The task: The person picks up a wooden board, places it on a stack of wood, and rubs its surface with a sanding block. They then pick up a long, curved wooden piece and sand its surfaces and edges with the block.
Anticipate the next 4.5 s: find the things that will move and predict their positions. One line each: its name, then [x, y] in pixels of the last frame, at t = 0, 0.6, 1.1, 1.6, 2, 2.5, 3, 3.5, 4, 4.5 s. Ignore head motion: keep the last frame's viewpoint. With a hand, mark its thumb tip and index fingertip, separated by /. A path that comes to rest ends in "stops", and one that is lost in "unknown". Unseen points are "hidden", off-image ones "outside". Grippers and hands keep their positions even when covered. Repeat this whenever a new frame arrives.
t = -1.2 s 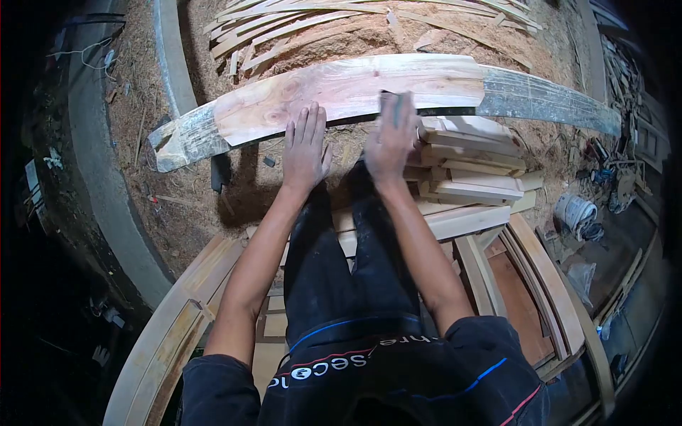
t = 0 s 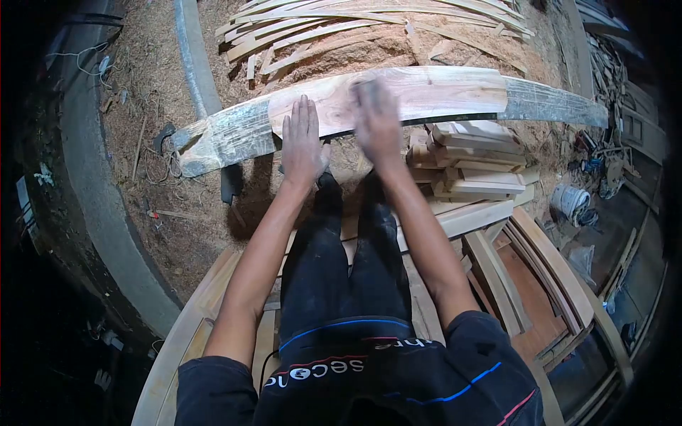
pale wooden board: [388, 95] [381, 95] [379, 97] [377, 98] [381, 96] [386, 95] [406, 93] [423, 91] [437, 85] [425, 90]
dark sanding block: [369, 95] [395, 76] [394, 87] [303, 98] [361, 102] [402, 101] [462, 85] [497, 87] [499, 75] [463, 66]
left hand: [327, 145]/[309, 102] [329, 149]/[307, 104] [325, 146]/[303, 103] [304, 143]/[273, 109] [309, 151]/[273, 111] [335, 146]/[307, 105] [377, 132]/[367, 85] [421, 122]/[416, 70] [440, 104]/[419, 57] [417, 96]/[384, 68]
right hand: [360, 115]/[359, 84] [382, 91]/[388, 63] [378, 99]/[390, 73] [297, 118]/[293, 89] [351, 120]/[357, 92] [391, 116]/[401, 90] [456, 97]/[465, 76] [489, 98]/[497, 80] [493, 86]/[500, 69] [457, 73]/[467, 53]

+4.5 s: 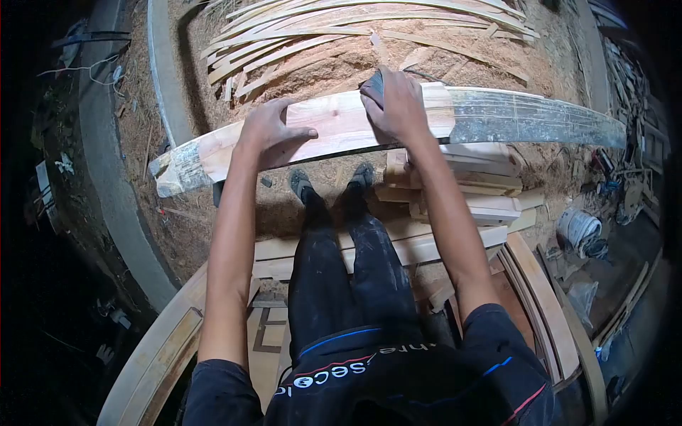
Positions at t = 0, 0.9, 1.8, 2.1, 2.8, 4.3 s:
pale wooden board: [325, 125] [318, 136] [304, 138] stops
dark sanding block: [375, 87] [366, 123] [374, 130] [369, 128] [353, 127] [385, 126]
left hand: [314, 133]/[290, 104] [308, 160]/[285, 127] [288, 181]/[252, 136] [286, 177]/[248, 134] [272, 196]/[243, 145] [279, 200]/[246, 146]
right hand: [367, 97]/[382, 69] [373, 137]/[357, 104] [337, 150]/[368, 112] [345, 135]/[367, 114] [331, 137]/[334, 112] [355, 135]/[364, 116]

